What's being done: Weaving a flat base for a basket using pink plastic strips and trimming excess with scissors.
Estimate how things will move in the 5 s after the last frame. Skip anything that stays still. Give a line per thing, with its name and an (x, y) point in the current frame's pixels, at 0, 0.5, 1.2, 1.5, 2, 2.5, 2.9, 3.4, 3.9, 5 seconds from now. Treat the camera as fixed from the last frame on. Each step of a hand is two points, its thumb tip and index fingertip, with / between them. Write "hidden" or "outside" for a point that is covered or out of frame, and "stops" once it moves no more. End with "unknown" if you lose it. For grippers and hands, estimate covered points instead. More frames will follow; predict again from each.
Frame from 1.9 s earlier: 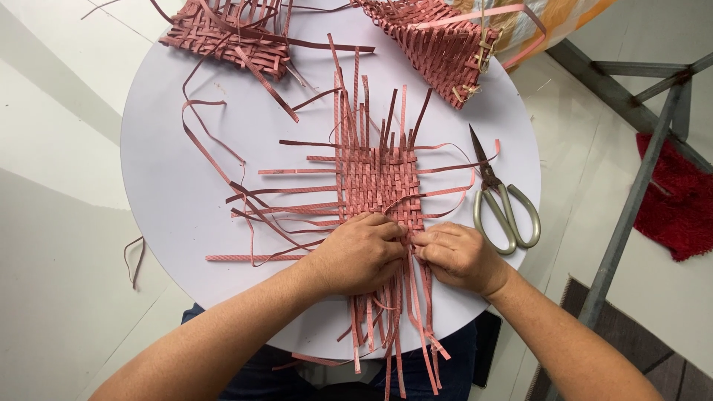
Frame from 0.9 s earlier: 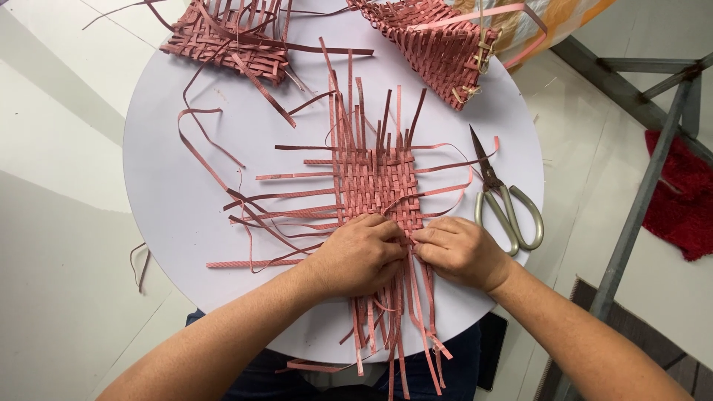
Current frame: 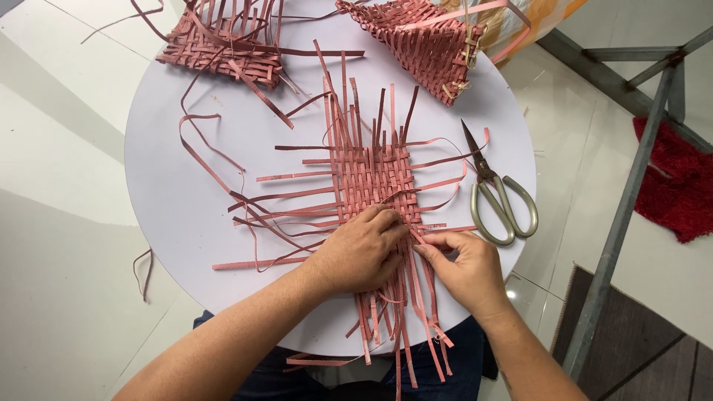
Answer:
right hand: (419, 246)/(421, 239) (417, 247)/(418, 244) (413, 241)/(410, 241) (417, 254)/(411, 245) (414, 248)/(411, 244) (422, 248)/(418, 236) (414, 242)/(413, 240) (414, 242)/(414, 243) (413, 243)/(422, 240) (397, 197)/(403, 195)

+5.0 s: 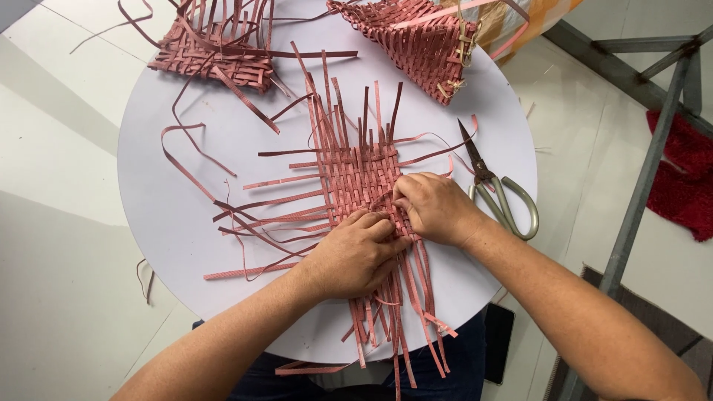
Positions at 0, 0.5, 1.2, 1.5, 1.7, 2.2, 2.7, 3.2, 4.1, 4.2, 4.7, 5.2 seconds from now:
right hand: (396, 202)/(403, 200) (396, 200)/(401, 196) (399, 221)/(394, 230) (410, 214)/(408, 226) (408, 206)/(408, 198) (410, 211)/(401, 208) (405, 207)/(399, 204) (409, 215)/(399, 211) (394, 218)/(398, 203) (398, 214)/(394, 207) (409, 219)/(403, 217) (408, 216)/(404, 222)

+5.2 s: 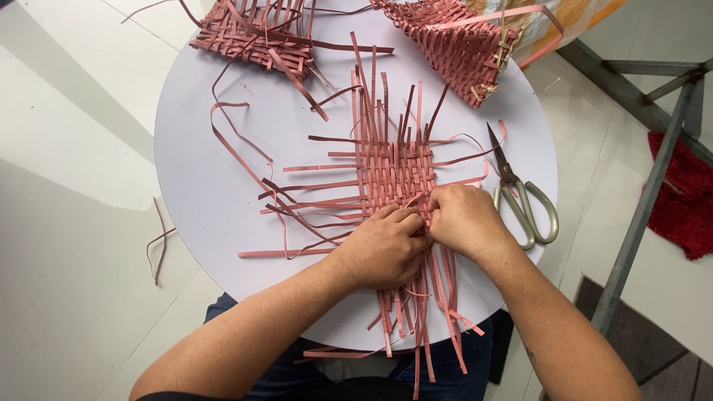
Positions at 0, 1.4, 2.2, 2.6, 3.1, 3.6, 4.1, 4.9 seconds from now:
flat pink woven basket base: (399, 202) (399, 203) (398, 201) (399, 200) (403, 198) (406, 200) (415, 224) (448, 259)
left hand: (417, 257)/(424, 243) (418, 256)/(416, 243) (418, 256)/(416, 243) (418, 254)/(416, 243) (421, 256)/(417, 242) (417, 235)/(419, 219) (442, 221)/(457, 166) (486, 217)/(455, 204)
right hand: (438, 211)/(432, 216) (443, 213)/(435, 211) (436, 215)/(432, 218) (436, 211)/(428, 214) (440, 214)/(433, 209) (449, 216)/(444, 207) (462, 239)/(455, 244) (530, 275)/(525, 261)

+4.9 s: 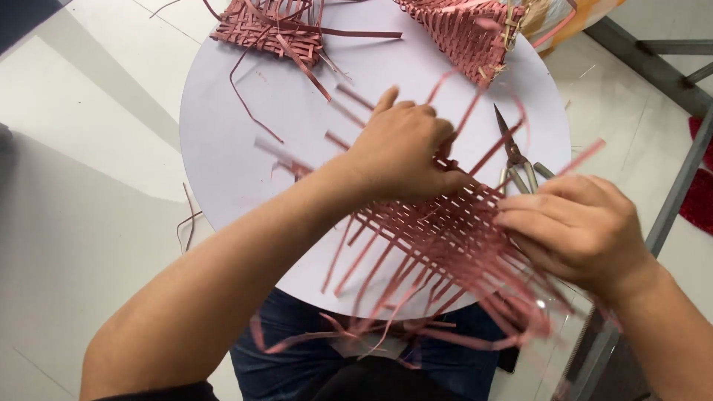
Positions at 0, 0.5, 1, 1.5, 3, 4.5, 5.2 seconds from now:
flat pink woven basket base: (429, 217) (402, 213) (388, 211) (378, 214) (371, 214) stops
left hand: (467, 177)/(439, 167) (411, 194)/(419, 162) (416, 189)/(399, 166) (392, 187)/(393, 180) (379, 183)/(400, 174) (390, 182)/(402, 178) (397, 176)/(401, 176)
right hand: (502, 228)/(500, 217) (426, 179)/(418, 178) (431, 181)/(422, 179) (410, 185)/(406, 184) (405, 189)/(403, 193) (407, 196)/(403, 198) (404, 193)/(405, 201)

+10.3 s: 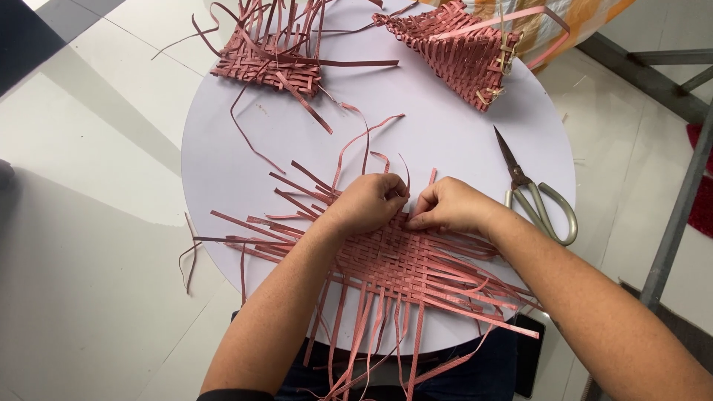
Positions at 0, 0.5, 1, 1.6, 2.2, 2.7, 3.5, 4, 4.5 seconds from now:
flat pink woven basket base: (377, 252) (377, 248) (378, 245) (375, 251) (376, 249) (376, 253) (386, 247) (382, 216) (383, 222)
left hand: (400, 200)/(404, 199) (400, 201)/(405, 199) (397, 177)/(399, 168) (387, 222)/(377, 210) (381, 219)/(381, 204) (381, 220)/(381, 214) (377, 335)/(389, 273) (363, 277)/(369, 262) (392, 275)/(402, 253)
right hand: (409, 228)/(414, 223) (407, 225)/(414, 222) (407, 202)/(428, 224) (394, 225)/(427, 232) (431, 202)/(436, 210) (441, 199)/(445, 199) (455, 266)/(456, 253) (440, 279)/(447, 254) (442, 265)/(443, 254)

